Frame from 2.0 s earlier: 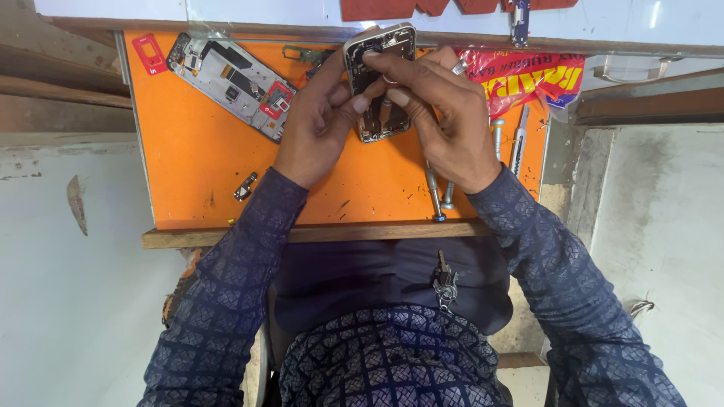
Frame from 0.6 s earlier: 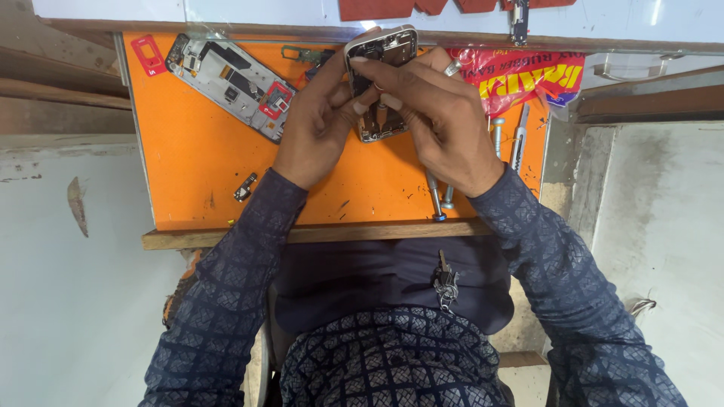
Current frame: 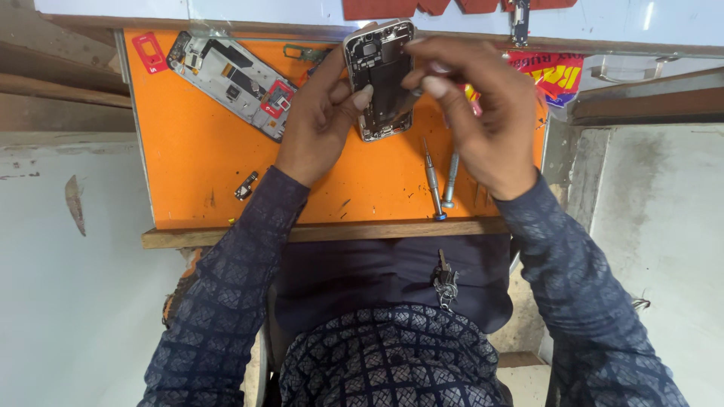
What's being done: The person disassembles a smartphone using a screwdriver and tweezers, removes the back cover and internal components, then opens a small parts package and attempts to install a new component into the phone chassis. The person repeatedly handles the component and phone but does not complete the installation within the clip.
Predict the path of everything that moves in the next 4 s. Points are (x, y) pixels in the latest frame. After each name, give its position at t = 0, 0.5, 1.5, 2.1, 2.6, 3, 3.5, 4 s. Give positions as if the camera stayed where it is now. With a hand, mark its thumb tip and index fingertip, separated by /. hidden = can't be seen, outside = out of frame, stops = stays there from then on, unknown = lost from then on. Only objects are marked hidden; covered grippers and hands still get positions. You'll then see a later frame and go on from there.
opened smartphone chassis: (381, 79) (382, 79) (385, 122) (369, 124) (367, 136) (372, 138) (363, 142) (362, 138)
silver screwdriver with red cap: (403, 103) (493, 116) (456, 112) (431, 127) stops
metal tweezers: (476, 192) (476, 192) (476, 192) (476, 192) (506, 133) (502, 133) (476, 139) (463, 127)
left hand: (369, 96)/(360, 37) (371, 95)/(357, 37) (374, 131)/(355, 64) (352, 125)/(327, 86) (347, 139)/(324, 102) (367, 191)/(382, 124) (384, 176)/(367, 116) (380, 174)/(374, 112)
right hand: (435, 84)/(421, 52) (522, 99)/(525, 103) (471, 129)/(488, 119) (491, 174)/(509, 163) (509, 162)/(513, 157) (471, 169)/(479, 146) (447, 151)/(452, 138) (443, 139)/(446, 128)

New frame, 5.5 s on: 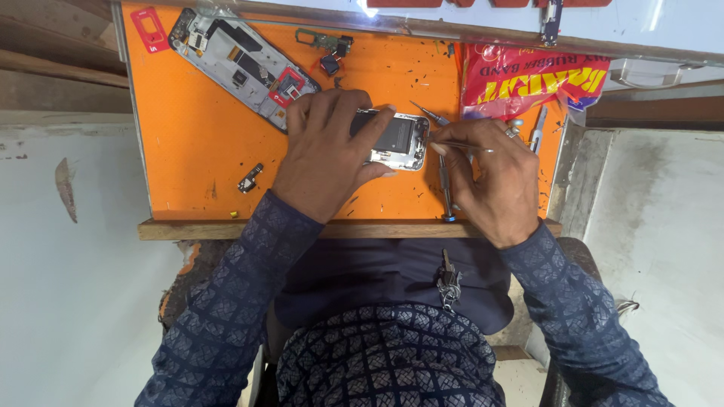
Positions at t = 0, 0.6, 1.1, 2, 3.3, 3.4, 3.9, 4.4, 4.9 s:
metal tweezers: (460, 145) (471, 134) (467, 139) (479, 128) (460, 159) (458, 159) (469, 148) (474, 141) (464, 148)
left hand: (388, 177)/(387, 111) (388, 178)/(387, 110) (388, 179)/(388, 111) (407, 161)/(405, 132) (393, 155)/(388, 147) (393, 155)/(387, 146) (395, 155)/(389, 146) (403, 159)/(398, 148) (406, 159)/(397, 149)
right hand: (443, 147)/(444, 135) (449, 140)/(450, 132) (447, 145)/(451, 132) (444, 144)/(454, 130) (441, 160)/(443, 147) (441, 160)/(442, 149) (445, 156)/(447, 146) (445, 154)/(460, 150) (430, 151)/(434, 139)

